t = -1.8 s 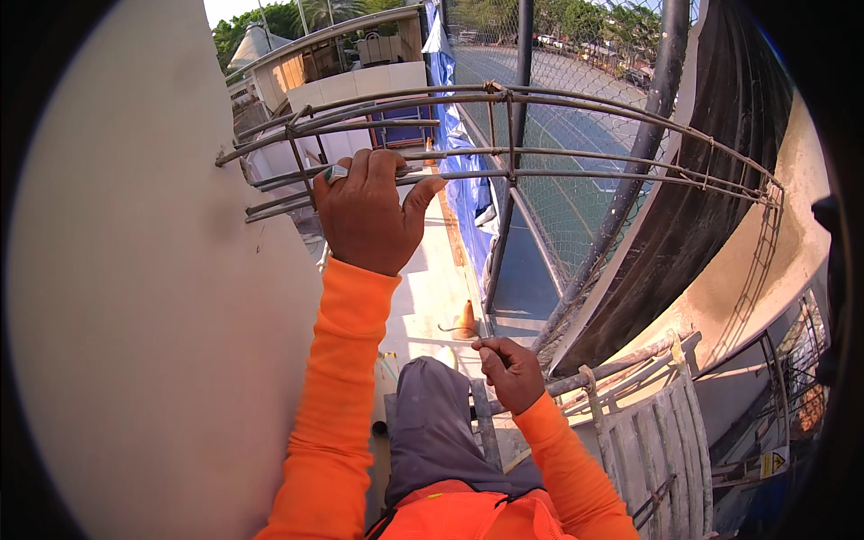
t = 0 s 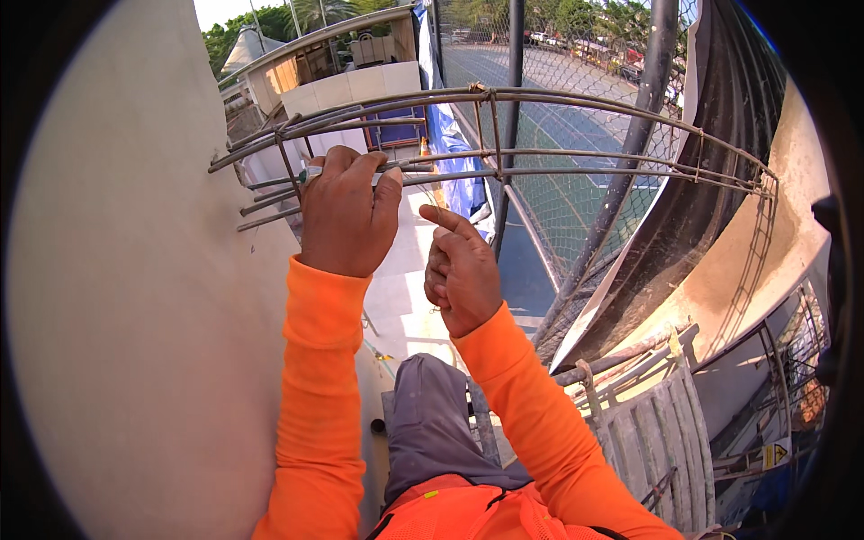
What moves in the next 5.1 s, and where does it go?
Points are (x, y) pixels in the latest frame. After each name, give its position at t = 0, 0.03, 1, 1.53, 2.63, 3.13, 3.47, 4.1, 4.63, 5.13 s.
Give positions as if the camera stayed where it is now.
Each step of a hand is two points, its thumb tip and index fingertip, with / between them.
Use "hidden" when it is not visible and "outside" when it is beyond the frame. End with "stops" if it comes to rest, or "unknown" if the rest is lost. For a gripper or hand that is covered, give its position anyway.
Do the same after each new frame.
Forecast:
metal pincers with orange-banded handles: (659, 489) (659, 489) (659, 489) (659, 489) (659, 489) (659, 489) (659, 489) (659, 489) (665, 480) (530, 342)
thin tie wire: hidden hidden (409, 196) (413, 191) (397, 176) (403, 181) stops
right hand: (439, 236)/(422, 220) (441, 237)/(422, 220) (417, 229)/(413, 196) (417, 218)/(410, 205) (403, 177)/(391, 191) (413, 196)/(421, 193) (405, 185)/(391, 218) (613, 438)/(636, 431) (646, 487)/(656, 486) (555, 380)/(561, 343)

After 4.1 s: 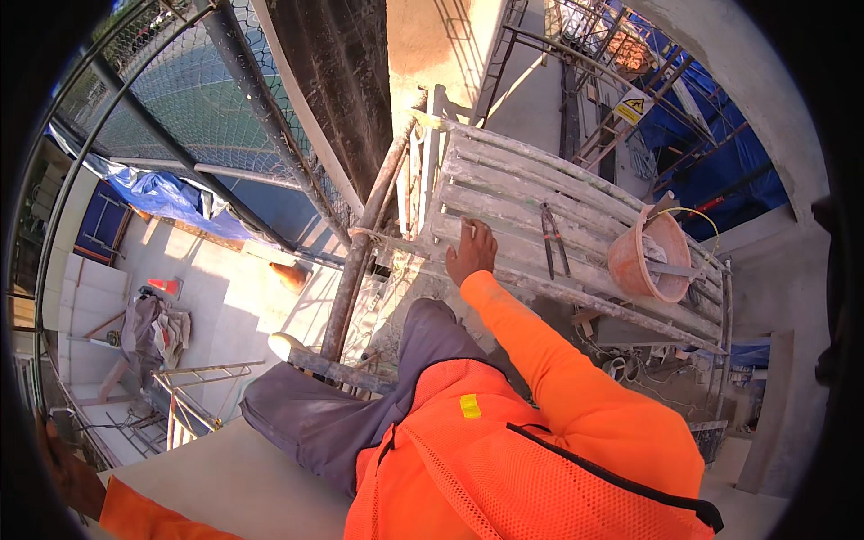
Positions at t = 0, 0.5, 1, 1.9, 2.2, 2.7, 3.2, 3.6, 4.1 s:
metal pincers with orange-banded handles: (553, 238) (548, 221) (224, 344) (83, 439) (82, 454) (75, 436) (75, 433) stops
right hand: (453, 251)/(465, 224) (540, 240)/(547, 230) (314, 305)/(273, 280) (173, 405)/(131, 396) (163, 394)/(146, 395) (151, 358)/(141, 365) (147, 351)/(140, 358) stops

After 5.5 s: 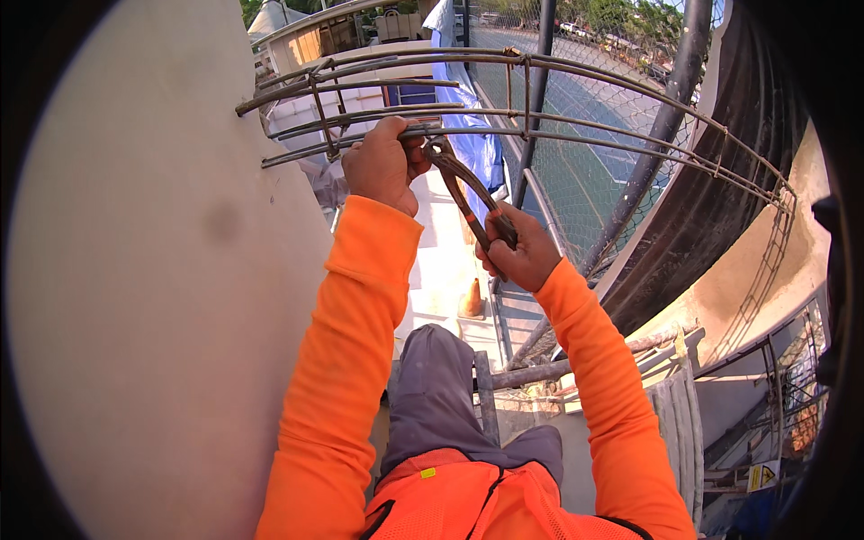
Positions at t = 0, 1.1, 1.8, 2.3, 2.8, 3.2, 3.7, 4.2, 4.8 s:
metal pincers with orange-banded handles: (466, 193) (443, 210) (444, 196) (459, 208) (510, 294) (600, 399) (648, 443) stops
thin tie wire: (431, 136) (429, 134) (426, 134) (427, 132) (517, 257) (559, 330) (566, 314) (462, 263) (387, 207)
left hand: (395, 121)/(410, 124) (403, 120)/(421, 131) (468, 168)/(459, 185) (468, 167)/(453, 179) (472, 241)/(475, 242) (536, 329)/(539, 337) (547, 309)/(553, 310) (457, 250)/(457, 247) (366, 144)/(340, 114)
right hand: (482, 241)/(487, 238) (444, 261)/(417, 247) (429, 268)/(448, 247) (426, 276)/(443, 254) (460, 340)/(443, 328) (568, 405)/(579, 399) (611, 400)/(609, 391) (485, 296)/(462, 295) (366, 154)/(357, 147)

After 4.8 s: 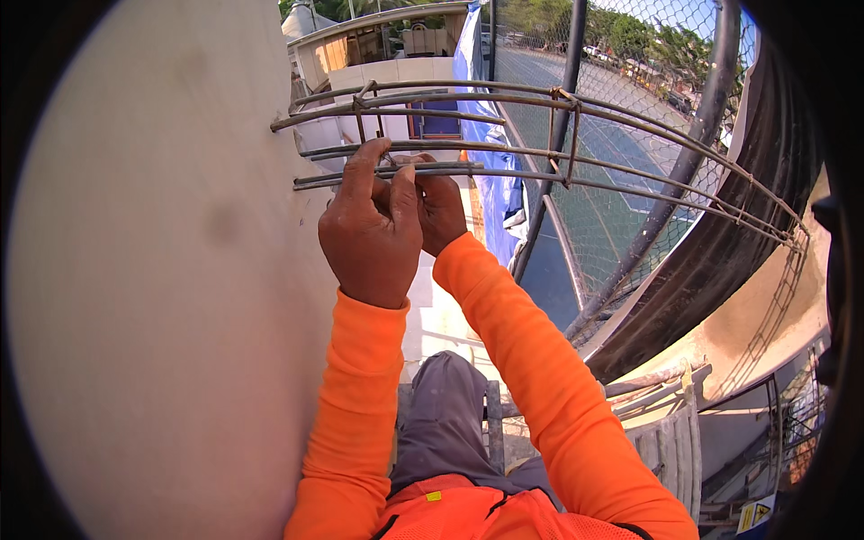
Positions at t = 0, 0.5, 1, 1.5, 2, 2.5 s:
thin tie wire: (422, 244) (357, 190) (368, 183) (372, 176) stops
left hand: (406, 176)/(381, 141) (330, 216)/(335, 208) (344, 184)/(354, 176) (345, 166)/(358, 155) (350, 165)/(363, 151) (354, 182)/(371, 151)
right hand: (400, 181)/(392, 173) (386, 185)/(381, 163) (370, 195)/(383, 181) (368, 189)/(382, 183) (371, 193)/(381, 184) (361, 201)/(369, 188)

